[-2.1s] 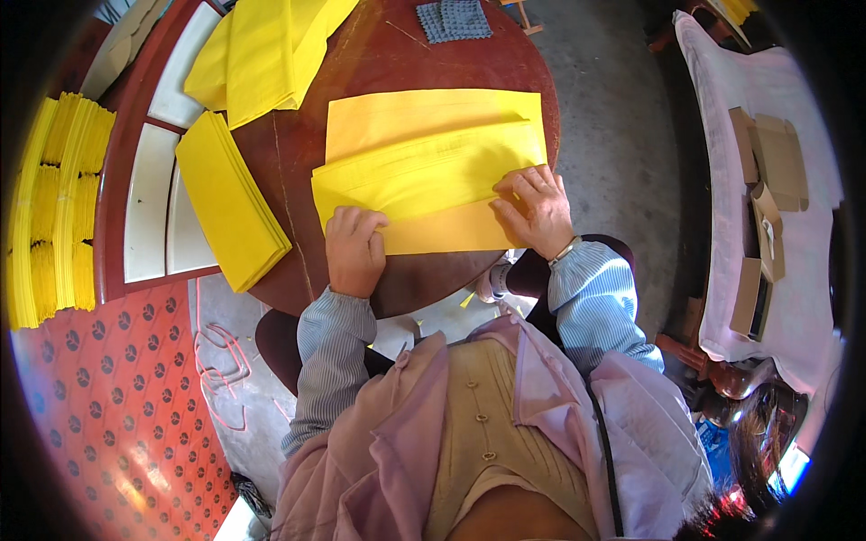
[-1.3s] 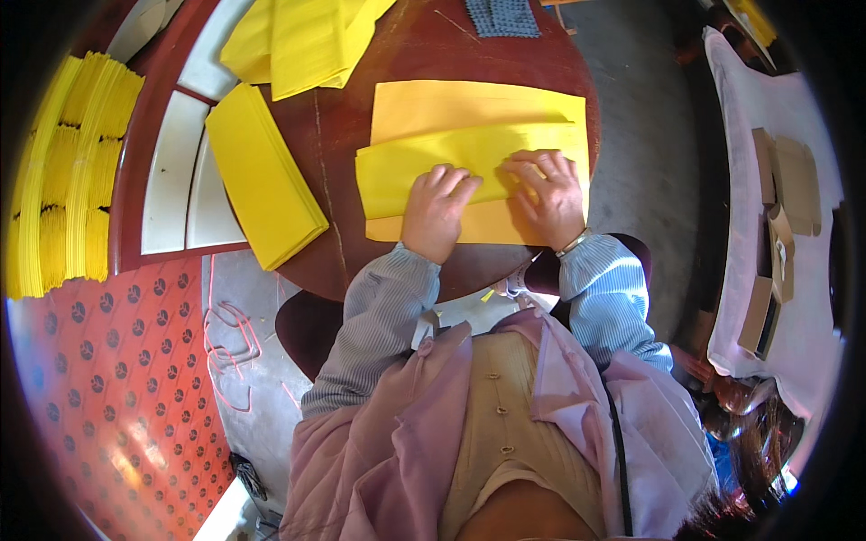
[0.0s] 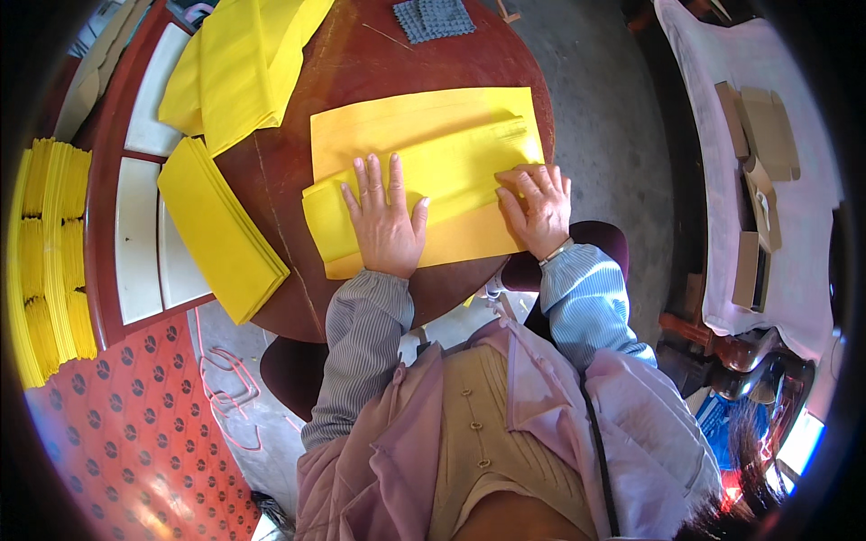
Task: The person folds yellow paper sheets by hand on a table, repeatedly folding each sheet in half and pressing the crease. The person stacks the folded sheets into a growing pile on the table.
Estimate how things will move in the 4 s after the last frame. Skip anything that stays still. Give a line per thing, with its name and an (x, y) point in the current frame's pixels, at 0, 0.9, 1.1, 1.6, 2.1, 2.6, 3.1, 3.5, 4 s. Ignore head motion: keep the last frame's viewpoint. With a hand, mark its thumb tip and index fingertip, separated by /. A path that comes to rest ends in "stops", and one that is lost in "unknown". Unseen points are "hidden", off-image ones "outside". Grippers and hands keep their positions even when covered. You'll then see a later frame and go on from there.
folded bright yellow paper: (419, 184) (423, 186) (423, 185) (425, 183) (425, 183) (429, 178) (420, 190) (415, 260) (199, 230)
left hand: (424, 201)/(394, 155) (416, 191)/(400, 155) (420, 193)/(401, 156) (417, 194)/(397, 155) (381, 200)/(333, 168) (371, 212)/(333, 192) (447, 228)/(452, 208) (421, 271)/(413, 248) (193, 242)/(192, 220)
right hand: (505, 191)/(505, 178) (430, 202)/(422, 162) (438, 187)/(429, 148) (418, 184)/(407, 144) (485, 153)/(479, 115) (489, 133)/(479, 112) (490, 130)/(487, 114) (489, 259)/(462, 237) (237, 239)/(232, 222)

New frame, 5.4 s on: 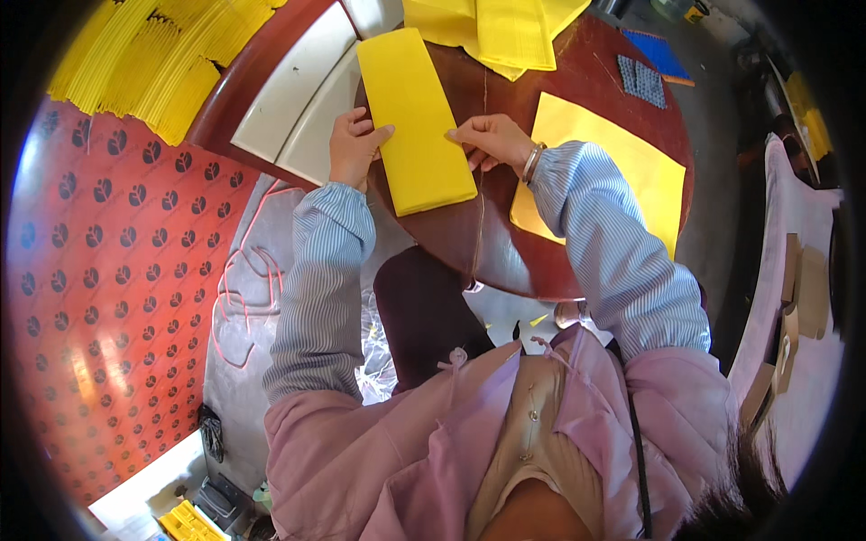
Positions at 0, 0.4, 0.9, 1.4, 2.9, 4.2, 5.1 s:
left hand: (390, 128)/(368, 112) (383, 143)/(363, 114) (481, 204)/(456, 139) (480, 207)/(462, 137) (413, 176)/(438, 172) (399, 183)/(432, 180) (399, 181)/(428, 178)
right hand: (447, 134)/(455, 145) (447, 136)/(457, 146) (417, 123)/(405, 99) (397, 84)/(389, 62) (545, 199)/(542, 190) stops

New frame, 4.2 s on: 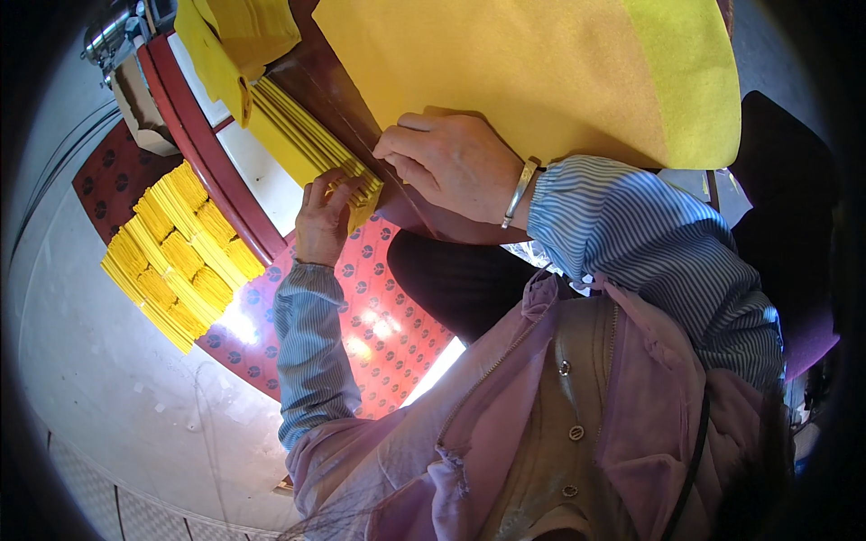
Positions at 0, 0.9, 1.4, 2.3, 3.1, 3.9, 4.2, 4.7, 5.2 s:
stack of flat orange-yellow sheets: (539, 54) (539, 54) (539, 54) (539, 54) (539, 54) (450, 42) (441, 37) stops
left hand: (344, 205)/(358, 179) (344, 203)/(356, 179) (348, 206)/(360, 183) (486, 119)/(439, 83) (490, 93)/(428, 56) (528, 85)/(530, 74) (520, 79)/(524, 68) (578, 101)/(560, 76) (555, 75)/(538, 69)
right hand: (397, 162)/(387, 154) (395, 162)/(386, 153) (393, 165)/(387, 157) outside unknown

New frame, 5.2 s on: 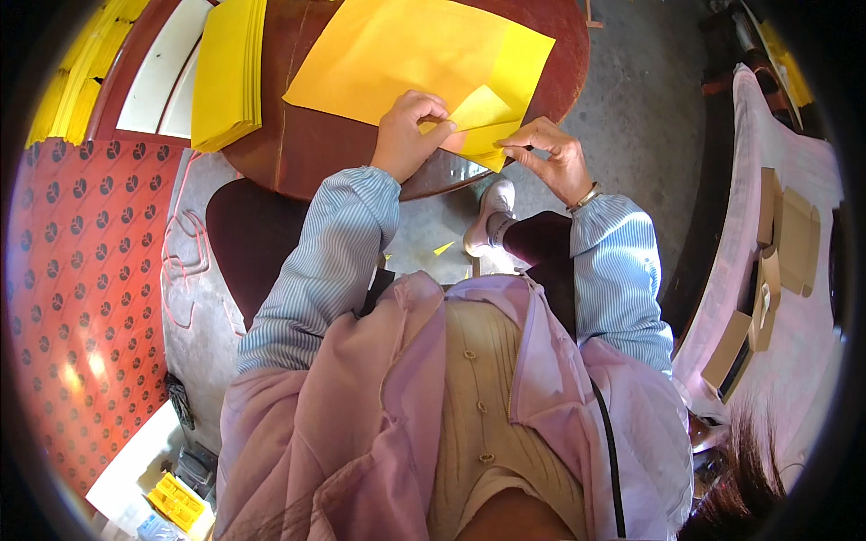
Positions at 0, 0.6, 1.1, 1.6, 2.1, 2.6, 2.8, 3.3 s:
left hand: (449, 126)/(442, 118) (458, 152)/(463, 130) (457, 129)/(447, 122) (449, 135)/(442, 127) (451, 137)/(448, 128) (463, 149)/(458, 130) (466, 144)/(460, 133) (466, 151)/(466, 142)
right hand: (506, 155)/(508, 144) (504, 151)/(509, 143) (509, 167)/(503, 145) (495, 171)/(489, 154) (493, 157)/(496, 147) (497, 137)/(498, 131) (519, 86)/(515, 81) outside

